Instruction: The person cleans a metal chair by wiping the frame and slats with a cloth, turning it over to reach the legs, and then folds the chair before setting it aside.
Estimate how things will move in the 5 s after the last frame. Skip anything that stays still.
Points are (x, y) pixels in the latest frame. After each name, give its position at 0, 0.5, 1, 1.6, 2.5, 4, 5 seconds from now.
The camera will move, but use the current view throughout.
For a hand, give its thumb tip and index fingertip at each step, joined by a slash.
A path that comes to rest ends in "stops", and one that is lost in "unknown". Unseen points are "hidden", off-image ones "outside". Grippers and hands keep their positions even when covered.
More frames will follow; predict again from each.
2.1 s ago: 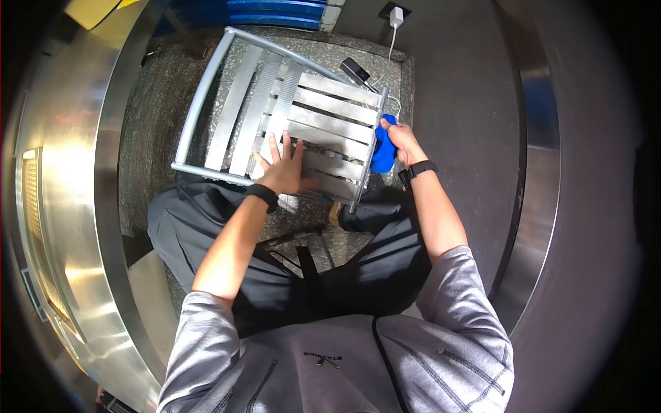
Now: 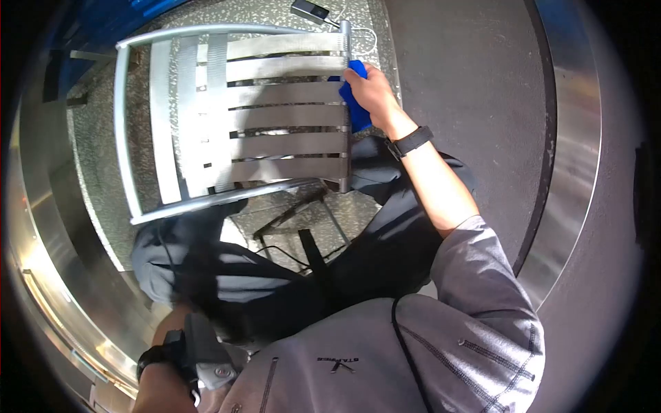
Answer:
gray metal folding chair: (232, 116) (231, 117) (232, 115) (218, 117) (219, 116) (168, 250) (266, 201)
blue cleaning cloth: (356, 98) (355, 83) (348, 118) (323, 110) (345, 142) (364, 176) (203, 197)
right hand: (345, 70)/(345, 74) (358, 51)/(350, 56) (351, 83)/(339, 98) (335, 63)/(315, 72) (347, 110)/(339, 119) (403, 133)/(389, 131) (310, 407)/outside

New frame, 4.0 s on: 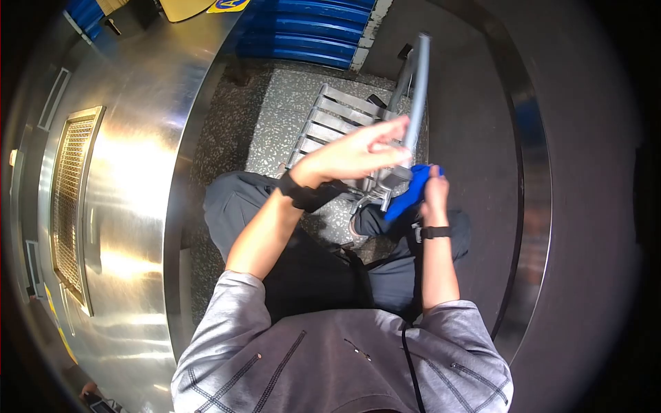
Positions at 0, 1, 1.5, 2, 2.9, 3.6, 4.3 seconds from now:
gray metal folding chair: (372, 124) (392, 145) (400, 147) (405, 152) (406, 146) (398, 162) (407, 156)
blue cleaning cloth: (409, 193) (359, 137) (299, 125) (303, 150) (302, 133) (289, 195) (295, 183)
left hand: (403, 155)/(405, 124) (369, 128)/(369, 126) (304, 114)/(295, 118) (305, 136)/(312, 142) (308, 112)/(321, 122) (292, 156)/(304, 172) (299, 151)/(305, 167)
right hand: (435, 167)/(427, 169) (430, 173)/(451, 139) (469, 180)/(491, 169) (490, 178)/(501, 164) (488, 177)/(499, 165) (487, 172)/(494, 157) (492, 178)/(503, 167)

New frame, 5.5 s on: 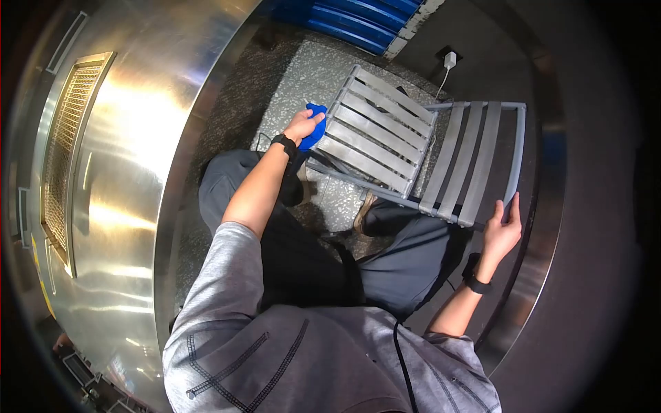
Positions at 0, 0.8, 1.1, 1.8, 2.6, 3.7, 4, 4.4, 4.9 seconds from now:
gray metal folding chair: (421, 150) (439, 162) (429, 140) (442, 136) (443, 130) (422, 144) (433, 143) (407, 104) (399, 118)
blue cleaning cloth: (313, 126) (367, 149) (387, 160) (383, 140) (392, 148) (336, 104) (363, 136) (389, 159) (323, 109)
left hand: (320, 114)/(320, 116) (385, 136)/(380, 141) (402, 116)/(420, 146) (404, 111)/(408, 133) (416, 142)/(403, 146) (352, 91)/(340, 101) (386, 121)/(376, 135) (406, 124)/(391, 127) (327, 78)/(324, 93)
right hand: (502, 202)/(519, 193) (490, 203)/(510, 185) (407, 189)/(447, 150) (460, 173)/(496, 140) (468, 140)/(458, 143) (441, 130)/(440, 121) (440, 107)/(437, 101) (424, 111)/(452, 113) (427, 145)/(464, 137)

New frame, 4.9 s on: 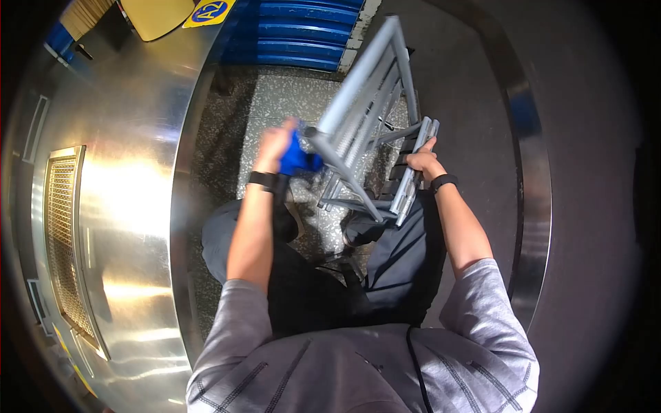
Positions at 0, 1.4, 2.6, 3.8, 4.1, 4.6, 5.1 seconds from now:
gray metal folding chair: (372, 139) (346, 148) (334, 171) (350, 184) (348, 185) (353, 188) (349, 192)
blue cleaning cloth: (297, 157) (287, 149) (328, 210) (334, 209) (336, 209) (345, 212) (321, 211)
left hand: (294, 125)/(294, 140) (295, 125)/(277, 130) (348, 193)/(338, 189) (347, 185)/(341, 186) (348, 185)/(342, 184) (354, 188)/(342, 186) (342, 193)/(322, 195)
right hand: (405, 159)/(438, 139) (344, 189)/(377, 168) (339, 148)/(332, 157) (345, 163)/(353, 151) (342, 165)/(345, 158) (357, 165)/(361, 163) (366, 165)/(372, 156)

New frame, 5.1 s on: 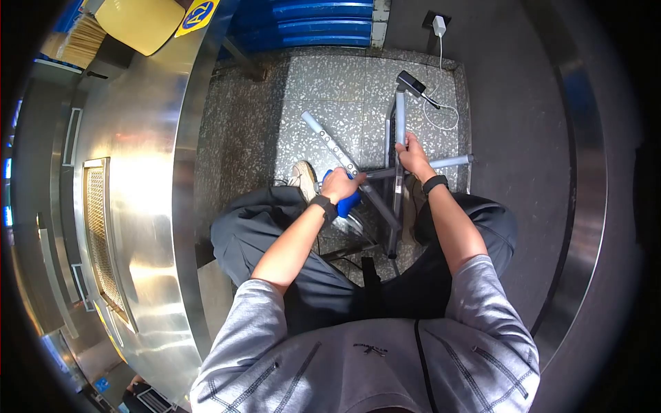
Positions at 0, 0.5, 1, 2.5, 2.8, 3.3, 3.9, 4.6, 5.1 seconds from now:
gray metal folding chair: (380, 176) (363, 196) (356, 196) (373, 182) (376, 177) (376, 177) (375, 175) (374, 181) (388, 179)
blue cleaning cloth: (344, 196) (347, 148) (391, 183) (383, 210) (385, 189) (298, 132) (311, 117) (338, 166) (375, 118)
left hand: (365, 177)/(346, 179) (343, 127)/(354, 123) (303, 123)/(309, 118) (343, 155)/(329, 134) (354, 141)/(341, 126) (301, 124)/(295, 121) (319, 108)/(302, 120) (343, 152)/(338, 163) (378, 121)/(362, 118)
right hand: (398, 145)/(406, 135) (348, 149)/(349, 122) (398, 165)/(398, 162) (387, 224)/(392, 210) (377, 177)/(388, 172) (361, 95)/(361, 95) (382, 85)/(377, 87) (383, 91)/(380, 91) (459, 83)/(451, 81)

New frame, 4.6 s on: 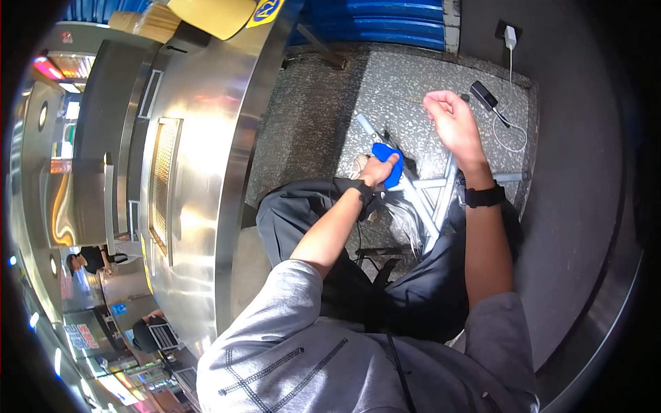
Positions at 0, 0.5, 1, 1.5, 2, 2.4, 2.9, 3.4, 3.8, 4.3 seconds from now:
gray metal folding chair: (418, 186) (430, 187) (436, 179) (421, 177) (433, 185) (428, 185) (432, 185) (434, 183) (422, 184) (428, 189)
blue cleaning cloth: (389, 164) (428, 125) (472, 107) (463, 115) (466, 119) (458, 166) (465, 126) (466, 129) (437, 200) (455, 190)
left hand: (395, 152)/(390, 162) (429, 128)/(417, 122) (476, 120)/(465, 110) (472, 123)/(455, 111) (470, 120)/(455, 122) (462, 178)/(443, 165) (469, 128)/(453, 126) (468, 138)/(453, 136) (440, 219)/(437, 213) (463, 187)/(441, 177)
right hand: (427, 99)/(426, 99) (505, 100)/(499, 97) (527, 104)/(519, 99) (513, 92)/(501, 89) (512, 92)/(502, 90) (504, 89)/(497, 89) (500, 97)/(491, 95) (515, 91)/(507, 91) (507, 96)/(501, 95) (493, 110)/(491, 108)

